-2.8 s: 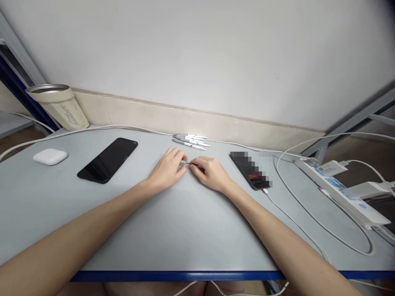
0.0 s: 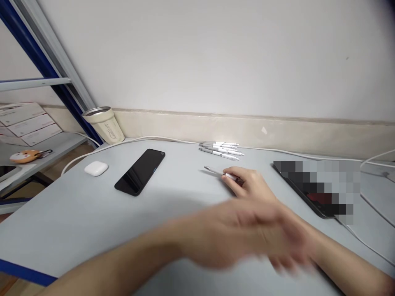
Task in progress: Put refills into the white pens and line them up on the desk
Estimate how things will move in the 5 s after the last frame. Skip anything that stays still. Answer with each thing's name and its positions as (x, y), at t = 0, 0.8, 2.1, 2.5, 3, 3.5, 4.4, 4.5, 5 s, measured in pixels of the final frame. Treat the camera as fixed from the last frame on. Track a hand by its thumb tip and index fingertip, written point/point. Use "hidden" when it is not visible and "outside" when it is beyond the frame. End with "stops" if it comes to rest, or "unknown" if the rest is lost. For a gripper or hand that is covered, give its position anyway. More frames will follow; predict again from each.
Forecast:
white pen with grey grip: (225, 175) (225, 178) (224, 178) (225, 176) (226, 173) (228, 173) (233, 166) (229, 170) (228, 172)
right hand: (227, 178)/(223, 179) (229, 181)/(225, 181) (229, 180)/(226, 180) (229, 179)/(225, 177) (230, 176)/(225, 176) (230, 177)/(225, 176) (237, 167)/(229, 168) (232, 173)/(225, 172) (230, 175)/(222, 174)

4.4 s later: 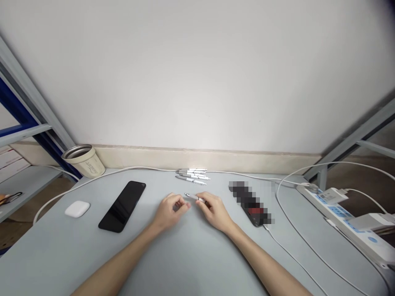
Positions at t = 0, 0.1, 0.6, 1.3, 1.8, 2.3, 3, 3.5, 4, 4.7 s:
white pen with grey grip: (196, 198) (194, 202) (194, 202) (195, 200) (195, 201) (197, 206) (200, 190) (209, 186) (194, 175) (192, 176)
left hand: (188, 203)/(184, 209) (186, 199)/(180, 212) (185, 201)/(186, 204) (183, 198)/(182, 207) (182, 197)/(182, 210) (188, 205)/(187, 209) (179, 199)/(180, 194) (184, 210)/(185, 212) (184, 209)/(186, 211) (183, 213)/(185, 217)
right hand: (198, 201)/(195, 199) (196, 204)/(192, 202) (195, 204)/(191, 203) (197, 202)/(195, 202) (198, 202)/(195, 202) (200, 206)/(198, 210) (212, 194)/(213, 200) (216, 189)/(216, 188) (202, 181)/(204, 181) (206, 184)/(209, 184)

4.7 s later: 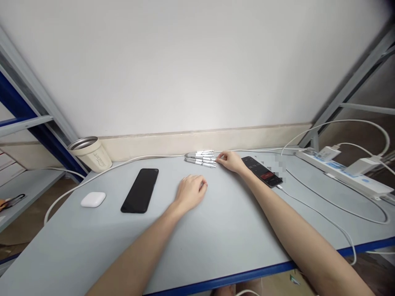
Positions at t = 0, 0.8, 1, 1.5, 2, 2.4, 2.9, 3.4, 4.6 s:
white pen with grey grip: (207, 159) (209, 160) (214, 157) (214, 155) (210, 158) (210, 157) (201, 172) (197, 174) (198, 174)
left hand: (204, 184)/(205, 188) (205, 186)/(206, 189) (205, 186)/(207, 189) (205, 185)/(206, 189) (205, 184)/(206, 187) (200, 178)/(201, 178) (194, 171)/(195, 171) (191, 171)/(193, 178) (194, 174)/(196, 176)
right hand: (217, 160)/(219, 161) (222, 163)/(220, 162) (222, 161)/(221, 161) (205, 160)/(210, 169) (202, 163)/(210, 170) (202, 162)/(209, 170) (199, 175)/(207, 179) (197, 176)/(203, 179) (196, 175)/(200, 179)

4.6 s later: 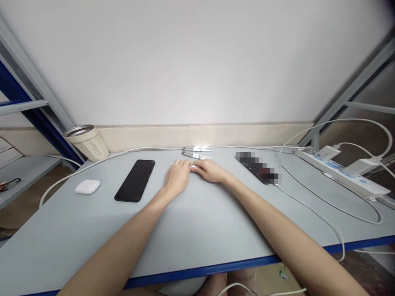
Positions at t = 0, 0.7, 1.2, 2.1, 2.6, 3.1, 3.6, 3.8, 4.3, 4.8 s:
white pen with grey grip: (193, 167) (193, 165) (194, 167) (205, 167) (207, 168) (208, 168) (208, 168) (209, 169) (208, 167) (209, 165)
left hand: (190, 167)/(191, 169) (189, 166)/(192, 165) (192, 166)/(193, 169) (204, 166)/(203, 168) (204, 168)/(203, 166) (205, 169)/(204, 165) (205, 170)/(204, 163) (203, 166)/(201, 172) (201, 164)/(203, 168) (198, 162)/(199, 164)
right hand: (191, 168)/(195, 172) (192, 167)/(195, 171) (195, 168)/(196, 171) (209, 169)/(204, 170) (210, 168)/(208, 170) (212, 168)/(208, 169) (212, 169)/(208, 170) (212, 169)/(208, 170) (213, 168)/(209, 170) (213, 165)/(211, 168)

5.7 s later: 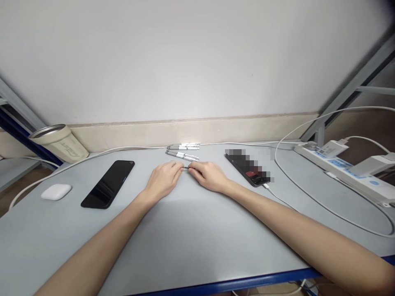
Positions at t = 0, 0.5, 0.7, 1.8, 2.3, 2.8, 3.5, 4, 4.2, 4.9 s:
left hand: (181, 169)/(182, 172) (182, 168)/(182, 173) (176, 164)/(177, 168) (177, 166)/(180, 164) (179, 167)/(182, 166) (181, 170)/(184, 167) (178, 168)/(184, 166) (178, 169)/(182, 163) (181, 169)/(184, 167) (180, 169)/(185, 165)

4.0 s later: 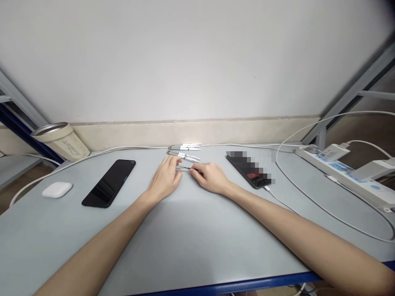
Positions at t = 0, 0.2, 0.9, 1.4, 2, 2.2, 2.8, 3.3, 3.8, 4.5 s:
left hand: (179, 170)/(183, 164) (182, 170)/(185, 168) (181, 169)/(187, 166) (183, 170)/(187, 168) (186, 169)/(187, 174) (186, 168)/(186, 173) (189, 170)/(189, 170) (185, 168)/(185, 170) stops

